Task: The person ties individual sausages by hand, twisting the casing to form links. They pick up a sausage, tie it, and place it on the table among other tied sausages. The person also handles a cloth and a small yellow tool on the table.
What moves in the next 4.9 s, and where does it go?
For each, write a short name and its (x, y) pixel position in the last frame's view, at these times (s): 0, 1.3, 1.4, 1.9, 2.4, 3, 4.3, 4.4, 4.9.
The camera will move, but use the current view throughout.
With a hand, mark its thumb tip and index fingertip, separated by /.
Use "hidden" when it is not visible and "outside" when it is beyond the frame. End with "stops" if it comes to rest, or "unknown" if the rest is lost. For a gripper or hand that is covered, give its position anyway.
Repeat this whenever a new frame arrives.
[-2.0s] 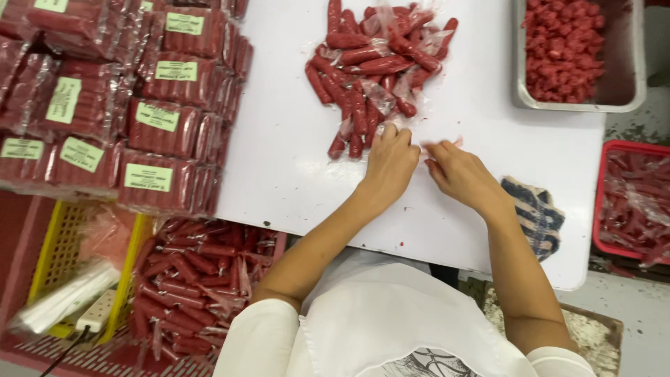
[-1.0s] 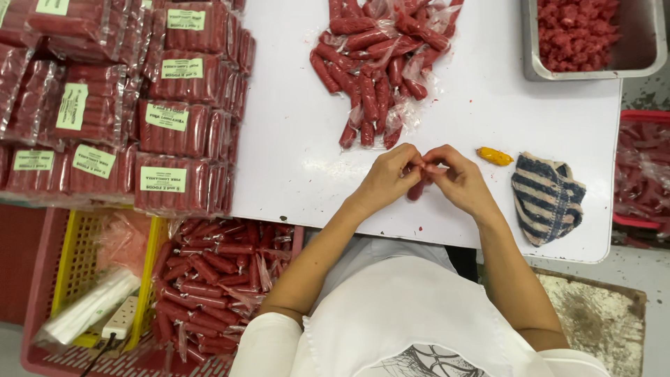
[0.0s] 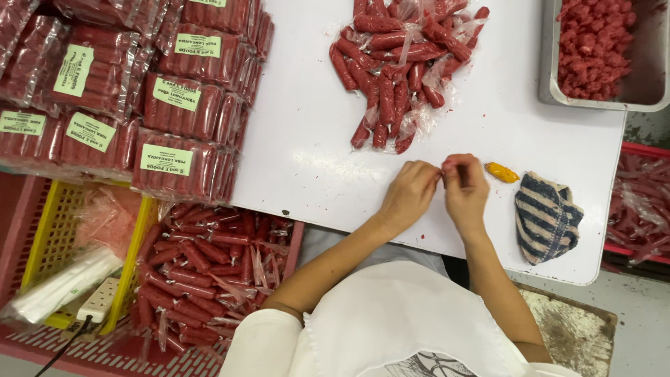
red sausage in plastic casing: hidden (449, 182) (430, 177) (432, 174) (437, 222) (415, 160) (442, 203) (437, 204) (446, 192)
left hand: (433, 176)/(435, 175) (468, 160)/(472, 176) (447, 153)/(457, 164) (435, 166)/(432, 174) (474, 199)/(459, 212) (421, 163)/(418, 166) (441, 181)/(442, 180) (439, 179)/(438, 178) (450, 174)/(457, 174)
right hand: (451, 162)/(451, 161) (503, 132)/(495, 122) (484, 152)/(464, 118) (434, 174)/(450, 172) (533, 165)/(536, 165) (460, 158)/(454, 135) (450, 183)/(449, 172) (444, 182)/(442, 176) (455, 176)/(454, 167)

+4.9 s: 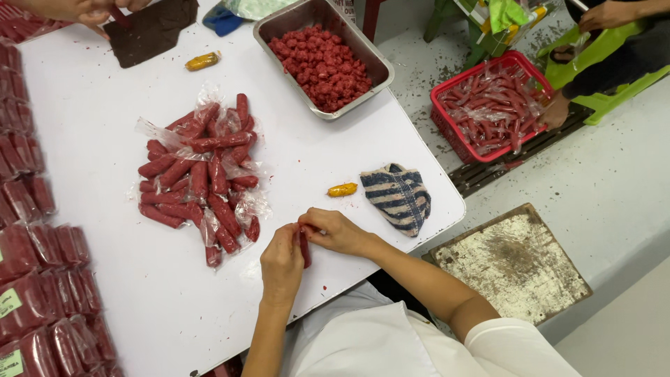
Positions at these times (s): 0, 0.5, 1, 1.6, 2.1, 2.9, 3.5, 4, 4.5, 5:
red sausage in plastic casing: (304, 249) (280, 248) (204, 341) hidden hidden hidden hidden hidden hidden hidden
red sausage in plastic casing: hidden hidden hidden (292, 269) (263, 284) (317, 288) (270, 239) (301, 268) (275, 231) (294, 254)
left hand: (294, 235)/(296, 232) (278, 241)/(274, 235) (210, 332)/(218, 334) (285, 237)/(295, 235) (259, 261)/(274, 255) (322, 265)/(318, 282) (258, 216)/(267, 218) (281, 279)/(277, 273) (259, 251)/(253, 250) (289, 239)/(286, 234)
right hand: (303, 230)/(296, 225) (284, 225)/(278, 220) (205, 161)/(203, 150) (284, 204)/(277, 202) (277, 247)/(251, 229) (343, 240)/(342, 220) (282, 171)/(255, 168) (294, 267)/(288, 266) (277, 263)/(277, 257) (303, 225)/(289, 226)

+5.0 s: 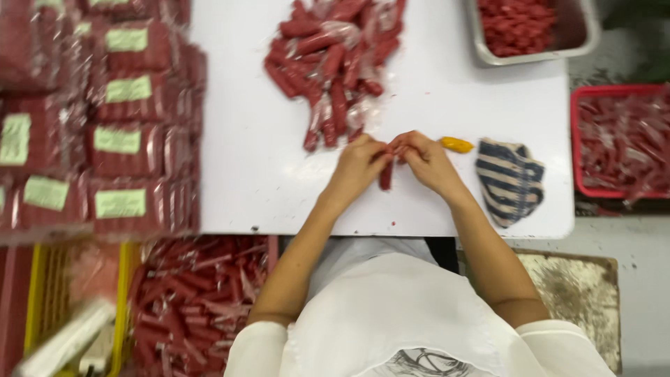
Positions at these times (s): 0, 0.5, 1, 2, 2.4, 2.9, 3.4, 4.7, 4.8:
red sausage in plastic casing: (386, 173) (363, 186) (397, 166) hidden hidden hidden hidden hidden hidden
red sausage in plastic casing: hidden hidden hidden hidden (394, 102) (352, 168) (380, 160) (369, 132) (365, 161)
left hand: (392, 157)/(391, 150) (363, 165)/(359, 165) (395, 159)/(397, 160) (249, 226)/(245, 228) (404, 101)/(400, 83) (353, 142)/(371, 144) (393, 132)/(392, 147) (364, 155)/(361, 148) (372, 161)/(368, 151)
right hand: (408, 151)/(394, 144) (370, 169)/(368, 161) (404, 156)/(400, 154) (397, 41)/(388, 30) (417, 73)/(409, 68) (387, 112)/(361, 95) (397, 141)/(411, 133) (375, 166)/(375, 163) (381, 165)/(380, 166)

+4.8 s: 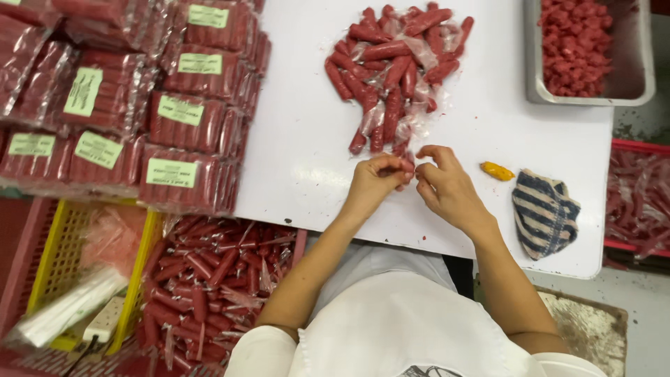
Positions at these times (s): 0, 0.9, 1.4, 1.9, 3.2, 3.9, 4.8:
red sausage in plastic casing: (404, 171) (404, 192) (437, 195) (418, 171) hidden hidden hidden
red sausage in plastic casing: hidden hidden hidden hidden (392, 168) (424, 190) (419, 184)
left hand: (412, 172)/(408, 162) (406, 174)/(407, 176) (452, 186)/(453, 184) (421, 166)/(425, 165) (401, 178)/(403, 176) (432, 176)/(429, 170) (421, 172)/(421, 173)
right hand: (420, 177)/(419, 177) (413, 178)/(409, 172) (449, 175)/(447, 176) (446, 122)/(449, 121) (445, 144)/(449, 159) (449, 177)/(438, 181) (428, 176)/(424, 171)

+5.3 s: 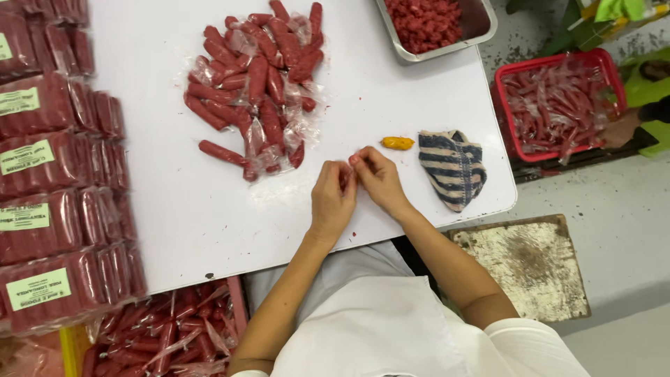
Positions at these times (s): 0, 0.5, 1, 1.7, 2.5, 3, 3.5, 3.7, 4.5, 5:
red sausage in plastic casing: (344, 180) (258, 245) hidden hidden hidden hidden hidden hidden hidden hidden
red sausage in plastic casing: (222, 153) (222, 153) (299, 162) (302, 181) (343, 183) (328, 203) (323, 184) (345, 186) hidden hidden
red sausage in plastic casing: (305, 67) (305, 67) (305, 67) (305, 67) (305, 67) (305, 67) (305, 67) (305, 67) (308, 69) (348, 100)
pile of red sausages: (258, 84) (258, 84) (258, 84) (258, 84) (258, 84) (258, 84) (258, 84) (258, 84) (258, 84) (273, 45)
left hand: (352, 172)/(350, 178) (270, 243)/(270, 244) (295, 161)/(301, 152) (305, 190)/(304, 189) (342, 170)/(339, 164) (325, 178)/(319, 178) (311, 178)/(315, 179) (340, 182)/(338, 181) (228, 230)/(202, 216) (318, 101)/(300, 60)
right hand: (354, 158)/(353, 162) (283, 150)/(280, 148) (316, 160)/(311, 155) (318, 155)/(331, 166) (357, 168)/(350, 179) (327, 179)/(322, 171) (325, 176)/(320, 174) (344, 163)/(342, 165) (289, 96)/(308, 93) (361, 117)/(354, 112)

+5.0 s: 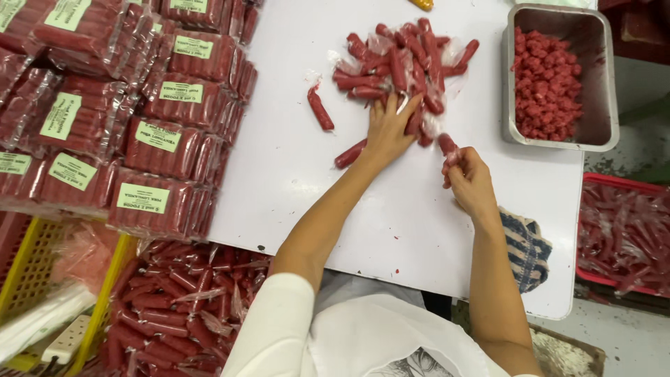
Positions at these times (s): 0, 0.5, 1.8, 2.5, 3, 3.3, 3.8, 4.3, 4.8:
red sausage in plastic casing: (448, 148) (420, 175) (397, 214) (406, 181) (419, 181) (368, 202) (397, 225) (374, 219) (378, 208)
pile of red sausages: (403, 75) (394, 88) stops
left hand: (414, 135)/(417, 96) (406, 142)/(410, 138) (420, 189)/(415, 196) (410, 178)/(417, 180) (399, 189)/(394, 183) (387, 207)/(386, 198) (404, 210)/(401, 208) (377, 201)/(379, 203) (386, 204)/(388, 203)
right hand: (452, 168)/(448, 161) (439, 165)/(437, 160) (418, 195)/(434, 185) (461, 160)/(451, 137) (405, 204)/(408, 203) (400, 210)/(398, 215) (412, 210)/(413, 197) (388, 203)/(384, 198) (405, 174)/(406, 175)

